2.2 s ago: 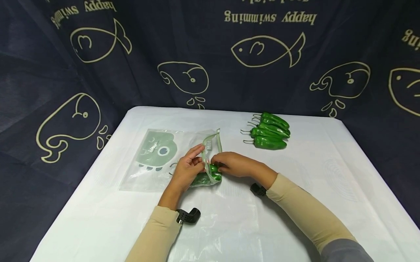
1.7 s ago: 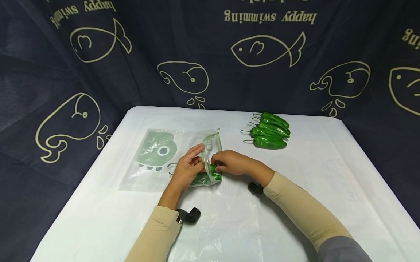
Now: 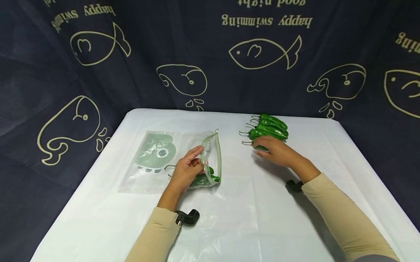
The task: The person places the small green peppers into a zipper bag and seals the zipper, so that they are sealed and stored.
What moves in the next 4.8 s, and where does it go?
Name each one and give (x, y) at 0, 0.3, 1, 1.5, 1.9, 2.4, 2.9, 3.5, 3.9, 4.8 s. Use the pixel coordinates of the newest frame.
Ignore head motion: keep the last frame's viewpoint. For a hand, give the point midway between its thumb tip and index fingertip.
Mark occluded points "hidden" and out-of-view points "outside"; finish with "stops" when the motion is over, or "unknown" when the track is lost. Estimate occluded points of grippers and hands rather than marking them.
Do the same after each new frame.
small green pepper: (264, 146) (266, 145) (266, 145) (265, 146) (264, 147) (261, 148) (261, 148) (258, 149) (255, 149) (244, 153)
right hand: (256, 150) (267, 148) (271, 148) (270, 149) (270, 149) (268, 150) (267, 150) (265, 151) (261, 152) (250, 156)

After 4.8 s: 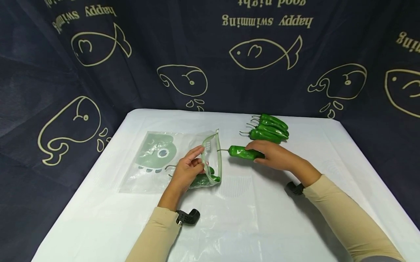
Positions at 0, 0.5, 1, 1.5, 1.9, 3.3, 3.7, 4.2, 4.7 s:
small green pepper: (244, 153) (237, 156) (231, 158) (226, 160) (221, 161) (211, 160) (207, 160) (204, 160) (199, 158)
right hand: (251, 156) (244, 160) (238, 162) (231, 164) (226, 164) (216, 162) (214, 161) stops

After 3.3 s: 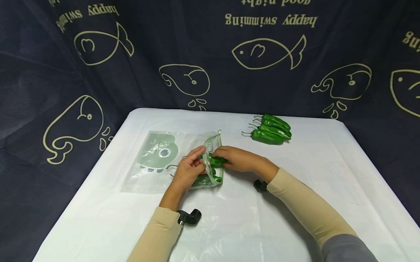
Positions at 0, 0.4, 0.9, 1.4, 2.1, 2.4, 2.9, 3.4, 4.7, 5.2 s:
small green pepper: (213, 160) (209, 160) (206, 160) (201, 158) (196, 157) stops
right hand: (218, 162) (216, 161) (215, 161) (214, 161) (213, 163) (212, 162) (227, 148) (248, 143) (270, 140) (269, 141)

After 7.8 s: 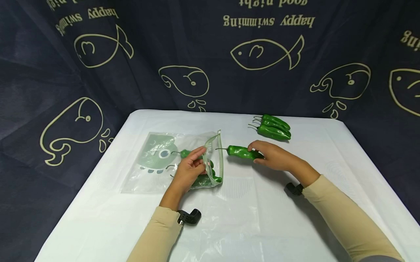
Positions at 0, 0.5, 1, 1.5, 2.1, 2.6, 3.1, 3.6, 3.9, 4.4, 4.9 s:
small green pepper: (243, 153) (236, 162) (231, 168) (227, 169) (222, 169) (218, 169) (215, 169) (213, 169) (213, 169) (210, 169) (209, 169)
right hand: (252, 158) (245, 166) (240, 172) (236, 174) (230, 175) (223, 174) (220, 172) (219, 171) stops

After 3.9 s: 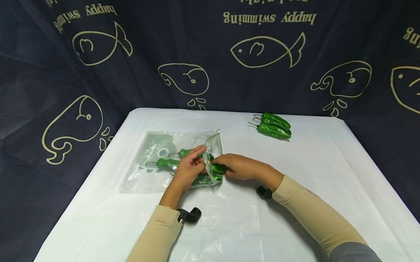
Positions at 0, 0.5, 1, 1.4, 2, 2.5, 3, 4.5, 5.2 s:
right hand: (219, 168) (218, 166) (216, 169) (216, 170) (218, 171) (218, 170) (213, 169) (264, 138) (278, 135)

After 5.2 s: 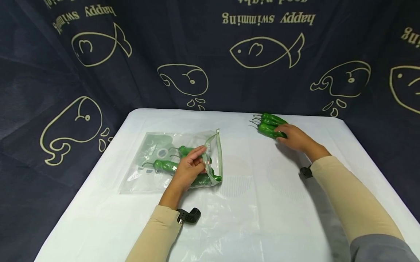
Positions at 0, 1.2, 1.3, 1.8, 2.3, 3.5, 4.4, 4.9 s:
small green pepper: (271, 132) (267, 134) (267, 135) (265, 135) (265, 135) (263, 137) (250, 147) (242, 154)
right hand: (277, 135) (273, 138) (272, 138) (271, 138) (270, 139) (269, 140) (258, 150) (251, 158)

